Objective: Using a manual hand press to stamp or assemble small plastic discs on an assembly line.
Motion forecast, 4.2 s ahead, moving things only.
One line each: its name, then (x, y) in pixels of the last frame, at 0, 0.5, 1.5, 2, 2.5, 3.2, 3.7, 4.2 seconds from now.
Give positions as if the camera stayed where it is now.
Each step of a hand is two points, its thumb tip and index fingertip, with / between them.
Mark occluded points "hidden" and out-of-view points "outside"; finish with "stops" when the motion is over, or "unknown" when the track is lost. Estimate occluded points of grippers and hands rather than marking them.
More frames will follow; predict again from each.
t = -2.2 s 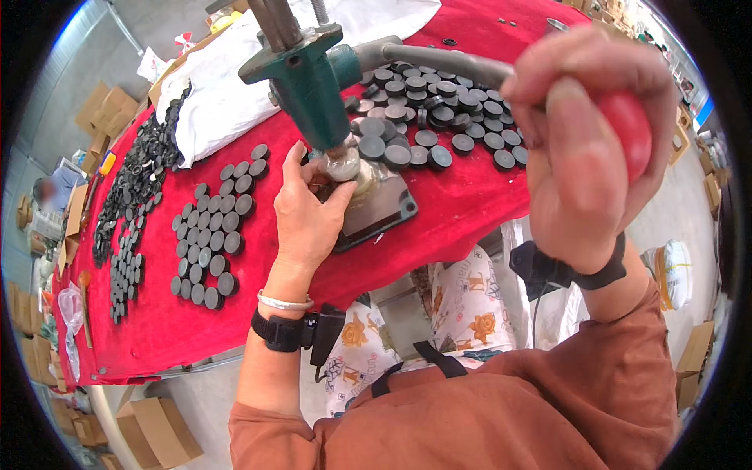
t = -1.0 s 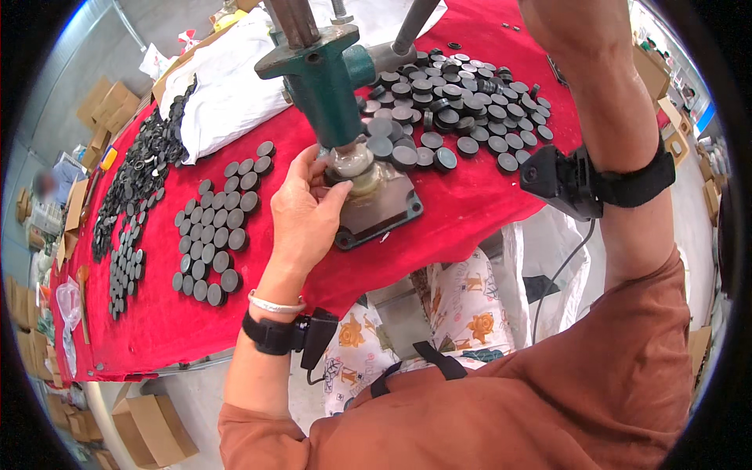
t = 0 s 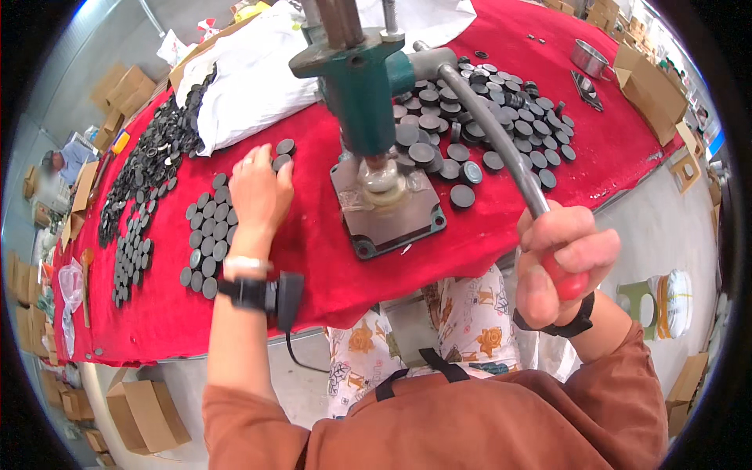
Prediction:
metal press lever with red knob: (505, 147) (518, 152) (504, 159) (504, 152) (562, 103) (512, 153) (553, 59) outside
black plastic disc: (286, 146) (308, 160) (355, 197) hidden hidden hidden hidden hidden
black plastic disc: (282, 163) (282, 163) (282, 163) (287, 161) (348, 201) (353, 192) hidden hidden
left hand: (287, 163)/(267, 147) (312, 170)/(293, 144) (344, 197)/(312, 157) (285, 169)/(281, 160) (344, 214)/(332, 172) (371, 197)/(329, 153) (343, 209)/(329, 183) (346, 211)/(335, 196)
right hand: (512, 275)/(561, 259) (530, 264)/(581, 244) (502, 277)/(537, 275) (505, 269)/(546, 264) (565, 143)/(600, 107) (521, 260)/(563, 260) (585, 83)/(586, 41) outside

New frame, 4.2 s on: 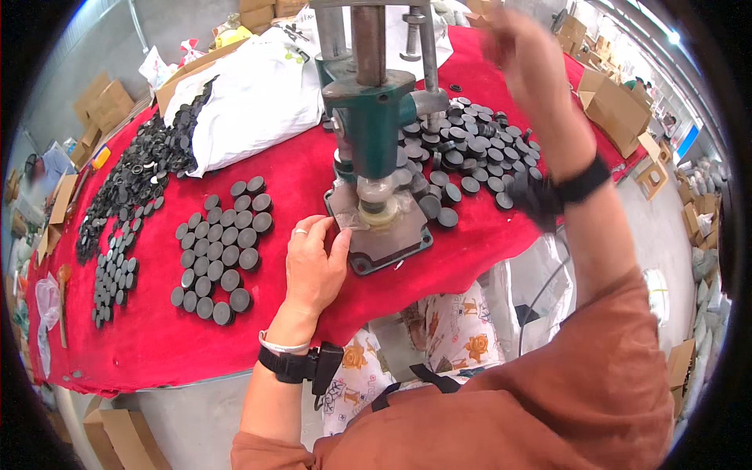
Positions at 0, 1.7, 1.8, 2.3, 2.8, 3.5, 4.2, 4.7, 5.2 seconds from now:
metal press lever with red knob: (428, 41) (428, 41) (428, 41) (428, 41) (428, 41) (428, 41) (428, 41) (428, 41) (392, 17)
left hand: (341, 232)/(329, 219) (333, 237)/(325, 229) (333, 236)/(324, 228) (334, 234)/(326, 228) (326, 236)/(320, 227) (252, 288)/(238, 272) (306, 267)/(310, 243) (308, 265)/(301, 250) (314, 270)/(308, 254)
right hand: (459, 35)/(456, 25) (412, 159)/(389, 134) (392, 174)/(366, 155) (435, 210)/(422, 181) (458, 231)/(463, 198) (442, 231)/(449, 201) (441, 231)/(450, 202) (417, 2)/outside outside

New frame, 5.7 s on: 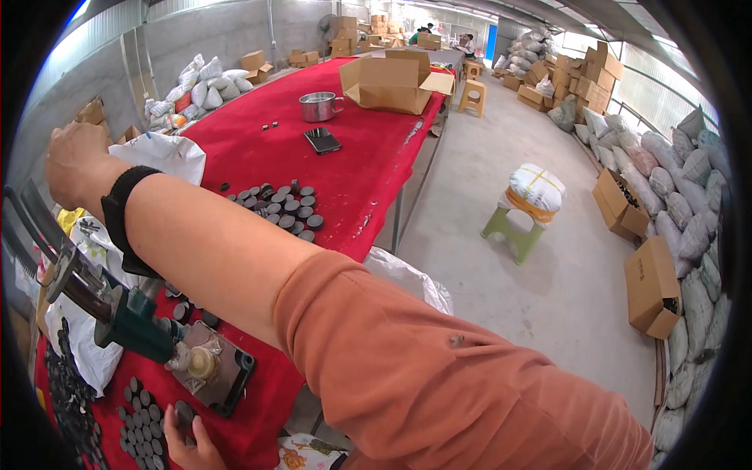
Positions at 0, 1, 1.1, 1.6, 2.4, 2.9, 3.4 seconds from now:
metal press lever with red knob: (116, 215) (138, 215) (137, 214) (136, 217) (202, 326) (151, 316) hidden
black plastic disc: (183, 415) (194, 373) (192, 375) (196, 369) hidden hidden hidden
black plastic disc: hidden hidden hidden (180, 410) (182, 409) (184, 389) (191, 377)
left hand: (197, 417)/(181, 404) (200, 384)/(180, 369) (198, 384)/(178, 368) (201, 361)/(164, 348) (185, 402)/(164, 394) (192, 387)/(154, 373) (204, 362)/(158, 351)
right hand: (68, 186)/(68, 157) (62, 149)/(71, 141) (62, 160)/(73, 150) (58, 147)/(74, 138) (247, 355)/(246, 351) (168, 305)/(165, 277) unknown

